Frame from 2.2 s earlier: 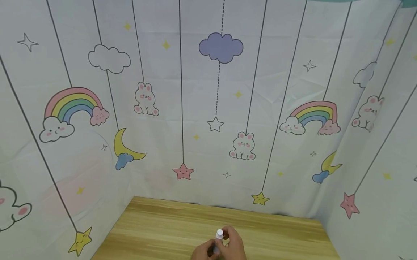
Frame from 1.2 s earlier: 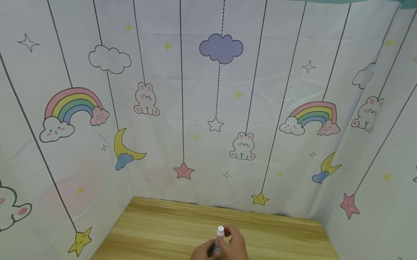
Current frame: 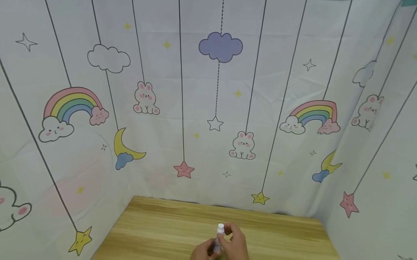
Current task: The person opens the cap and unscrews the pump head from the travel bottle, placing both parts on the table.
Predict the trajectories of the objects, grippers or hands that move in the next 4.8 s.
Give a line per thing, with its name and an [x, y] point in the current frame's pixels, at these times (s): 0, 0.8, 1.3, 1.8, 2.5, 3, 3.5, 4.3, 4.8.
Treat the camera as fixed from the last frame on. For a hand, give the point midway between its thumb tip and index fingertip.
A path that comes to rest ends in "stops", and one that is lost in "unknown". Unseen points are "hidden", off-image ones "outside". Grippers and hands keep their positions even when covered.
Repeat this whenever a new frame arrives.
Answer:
white pump head: [221, 229] [223, 228] [222, 228] [224, 228] [225, 228] [227, 229] [228, 229] [231, 229] [232, 229]
right hand: [217, 228] [218, 226] [218, 226] [219, 226] [221, 226] [223, 227] [224, 227] [227, 228] [228, 228]

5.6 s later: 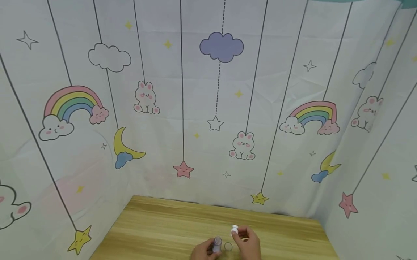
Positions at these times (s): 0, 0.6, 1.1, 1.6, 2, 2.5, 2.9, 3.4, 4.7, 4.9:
white pump head: [235, 230] [236, 230] [238, 231] [239, 233] [239, 234] [239, 236] [240, 238] [240, 240] [240, 247] [239, 247]
right hand: [231, 229] [232, 229] [233, 230] [234, 231] [235, 233] [236, 236] [236, 237] [237, 239] [236, 245] [236, 246]

